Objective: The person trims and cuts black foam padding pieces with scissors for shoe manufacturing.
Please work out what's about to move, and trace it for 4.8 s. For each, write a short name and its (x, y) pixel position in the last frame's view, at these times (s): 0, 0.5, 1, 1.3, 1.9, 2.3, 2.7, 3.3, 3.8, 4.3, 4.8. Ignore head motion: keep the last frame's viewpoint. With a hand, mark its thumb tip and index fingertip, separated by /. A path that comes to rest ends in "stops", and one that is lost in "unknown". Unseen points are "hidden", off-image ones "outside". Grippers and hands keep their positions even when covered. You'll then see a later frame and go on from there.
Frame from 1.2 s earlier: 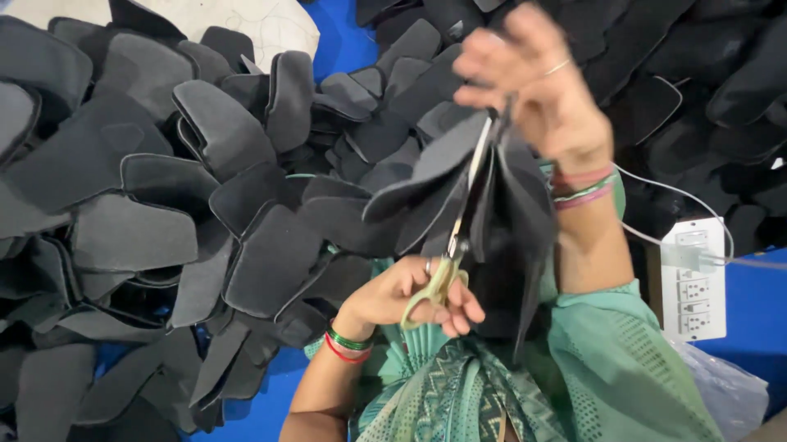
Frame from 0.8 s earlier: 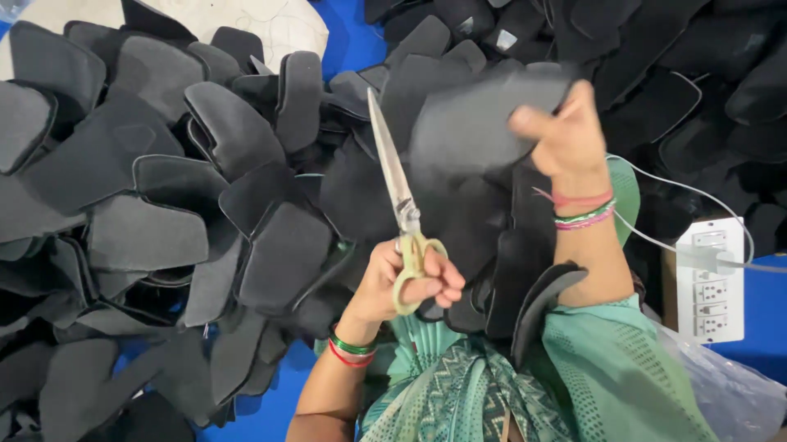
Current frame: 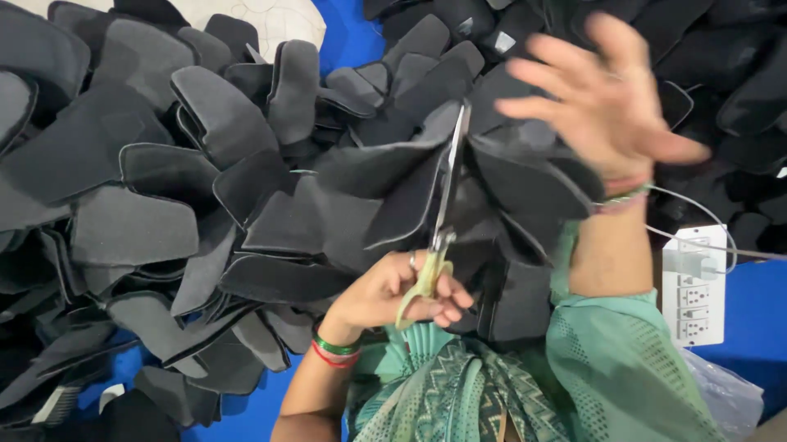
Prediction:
scissors with pale yellow handles: (441, 237) (398, 214) (477, 240) (486, 213) (484, 239) (453, 226) (493, 245) (489, 267) (473, 286) (465, 285) (440, 246)
bunch of black and grey foam pads: (455, 184) (435, 110) (639, 3) (572, 32) (484, 141) (512, 142) (589, 90) (481, 209) (492, 215) (496, 213) (440, 116)
left hand: (437, 306)/(444, 291) (421, 275)/(420, 264) (462, 332)/(479, 314) (451, 288)/(477, 289) (470, 305)/(475, 291) (468, 293)/(465, 283) (460, 315)/(484, 310) (480, 330)/(485, 312) (447, 350)/(469, 331) (425, 348)/(455, 346) (445, 327)/(456, 305)
right hand: (690, 155)/(602, 19) (494, 101)/(534, 69) outside (641, 17)/outside (619, 135)/(616, 40) (535, 147)/(546, 97) (616, 134)/(626, 104) (516, 203)/(524, 161) (578, 223)/(522, 98) (544, 216)/(427, 136) (489, 110)/(467, 103)

